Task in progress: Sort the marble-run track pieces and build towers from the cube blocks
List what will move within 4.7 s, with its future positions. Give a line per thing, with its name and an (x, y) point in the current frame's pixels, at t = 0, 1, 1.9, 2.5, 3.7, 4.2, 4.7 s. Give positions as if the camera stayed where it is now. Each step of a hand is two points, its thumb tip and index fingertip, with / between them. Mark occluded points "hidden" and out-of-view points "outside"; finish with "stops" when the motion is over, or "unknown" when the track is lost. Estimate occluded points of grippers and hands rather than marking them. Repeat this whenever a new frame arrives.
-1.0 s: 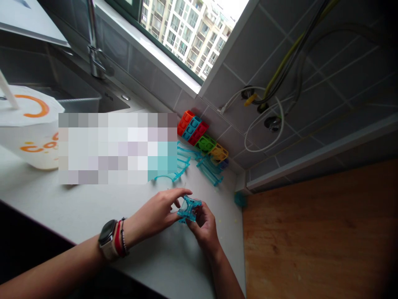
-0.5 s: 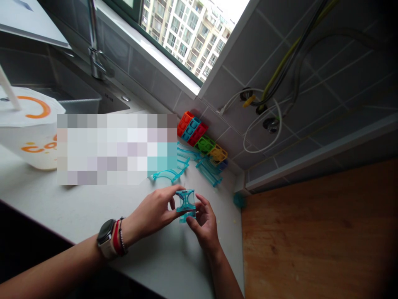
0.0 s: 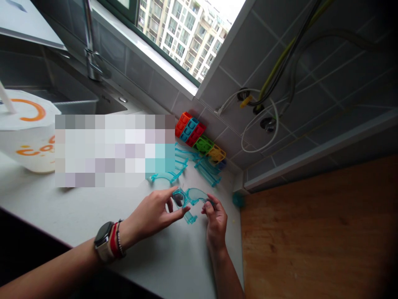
curved teal track piece: (197, 194) (196, 192) (201, 193) (201, 193) (197, 193) (196, 191) (195, 187)
curved teal track piece: (182, 205) (182, 208) (183, 220) (184, 213) (191, 219) (188, 214) (186, 205)
left hand: (190, 210)/(181, 205) (189, 206)/(186, 191) (187, 224)/(190, 207) (184, 218)/(192, 203) (182, 207)/(186, 203) (178, 199)/(182, 190) (173, 197)/(176, 188)
right hand: (207, 203)/(208, 195) (205, 205)/(202, 201) (190, 218)/(192, 204) (185, 225)/(189, 205) (204, 205)/(204, 203) (198, 202)/(197, 195) (196, 196)/(196, 193)

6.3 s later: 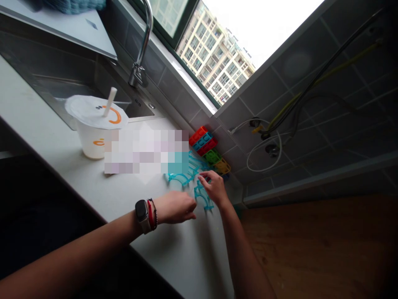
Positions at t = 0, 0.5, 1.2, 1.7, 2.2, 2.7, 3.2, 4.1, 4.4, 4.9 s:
curved teal track piece: (181, 173) (180, 172) (200, 177) (217, 205) (208, 198) (199, 199) (192, 204) stops
curved teal track piece: (177, 179) (177, 178) (199, 189) (216, 215) (217, 208) (228, 230) stops
left hand: (194, 215)/(188, 213) (193, 221)/(187, 219) (201, 206)/(196, 206) (217, 218)/(213, 212) (207, 194)/(202, 191) (194, 192)/(187, 191) (191, 200)/(187, 196) (186, 209)/(184, 207) stops
right hand: (200, 176)/(199, 175) (183, 170)/(182, 167) (206, 179)/(204, 180) (212, 208)/(210, 206) (216, 205)/(210, 204) (204, 210)/(199, 210) (190, 213)/(188, 214) (190, 214)/(191, 209) stops

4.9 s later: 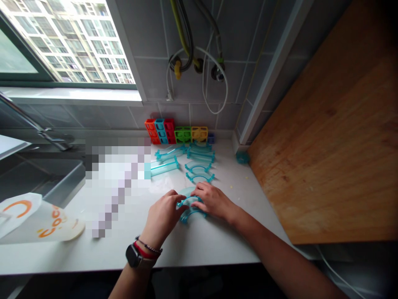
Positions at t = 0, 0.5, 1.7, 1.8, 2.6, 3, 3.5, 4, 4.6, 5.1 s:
curved teal track piece: (188, 195) (189, 194) (197, 187) stops
curved teal track piece: (193, 212) (195, 209) (200, 200) stops
left hand: (187, 205)/(186, 201) (189, 200)/(188, 197) (181, 192)/(178, 192) (180, 192)/(178, 192) (173, 187)/(170, 192) (179, 191)/(175, 198) (204, 218)/(199, 223) (185, 187)/(181, 192) (161, 172)/(161, 162) (157, 175)/(161, 164)
right hand: (192, 206)/(190, 197) (193, 201)/(193, 195) (201, 191)/(200, 186) (201, 190)/(201, 185) (195, 185)/(196, 187) (210, 223)/(209, 227) outside/(151, 268) (145, 238)/(132, 233) (129, 218)/(132, 200) (122, 219)/(121, 206)

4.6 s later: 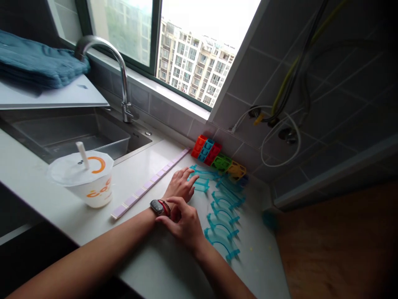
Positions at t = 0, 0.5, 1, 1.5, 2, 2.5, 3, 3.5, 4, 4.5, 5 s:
straight teal track piece: (200, 187) (200, 187) (200, 187) (192, 184) (190, 179) (194, 176) (196, 186) (191, 195) (186, 192) (187, 197) (187, 199)
straight teal track piece: (201, 180) (201, 180) (201, 180) (193, 177) (191, 174) (199, 172) (202, 185) (204, 190) (259, 215) (257, 229) (253, 229)
left hand: (193, 187)/(197, 177) (186, 187)/(194, 178) (187, 187)/(194, 178) (185, 184)/(190, 171) (186, 180)/(189, 166) (195, 183)/(196, 171) (195, 185)/(196, 183) (198, 190)/(195, 190) (197, 183)/(195, 183) (197, 185)/(193, 189) (194, 187)/(189, 191)
right hand: (155, 220)/(164, 202) (149, 217)/(154, 203) (159, 213)/(165, 201) (195, 187)/(193, 172) (194, 184)/(192, 173) (194, 183)/(199, 178) (194, 188)/(198, 180) (200, 190)/(206, 186) (253, 208)/(254, 209) (251, 225)/(256, 221) (247, 220)/(255, 214)

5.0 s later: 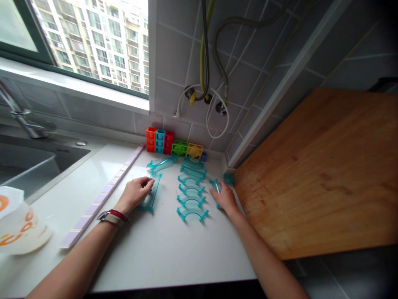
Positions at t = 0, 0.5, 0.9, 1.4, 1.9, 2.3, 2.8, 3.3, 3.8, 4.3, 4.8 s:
straight teal track piece: (151, 194) (156, 193) (172, 193) stops
wavy teal track piece: (162, 166) (162, 166) (162, 166) (162, 166) (166, 161) (169, 150) (205, 209) (178, 200) (153, 203) (176, 195) (173, 190)
wavy teal track piece: (162, 162) (162, 162) (162, 162) (162, 162) (168, 157) (171, 149) (210, 212) (230, 195) (232, 194) (234, 199) (236, 200)
left hand: (156, 181)/(153, 187) (154, 180)/(152, 182) (139, 174)/(146, 175) (159, 174)/(156, 163) (166, 162)/(163, 157) (168, 163)/(161, 157) (210, 218)/(199, 206) (183, 207)/(165, 197) (158, 208)/(140, 195) (175, 200)/(166, 189) (174, 194)/(162, 194)
right hand: (212, 188)/(217, 181) (218, 189)/(219, 186) (222, 188)/(218, 188) (215, 193)/(211, 193) (211, 195)/(207, 196) (212, 195)/(208, 195) (209, 210)/(203, 208) (225, 187)/(220, 191) (227, 184)/(219, 184) (225, 186)/(219, 191) (224, 186)/(218, 192)

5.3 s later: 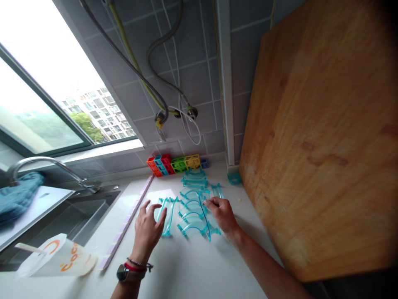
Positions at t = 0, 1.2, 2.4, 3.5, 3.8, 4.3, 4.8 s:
wavy teal track piece: (206, 215) (163, 195) stops
left hand: (164, 209)/(162, 207) (156, 225)/(156, 225) (152, 189)/(151, 188) (171, 165)/(170, 156) (181, 168)/(180, 161) (183, 170)/(182, 163) (177, 162)/(174, 158)
right hand: (205, 200)/(207, 210) (194, 211)/(192, 219) (193, 215)/(192, 222) (191, 219)/(192, 225) stops

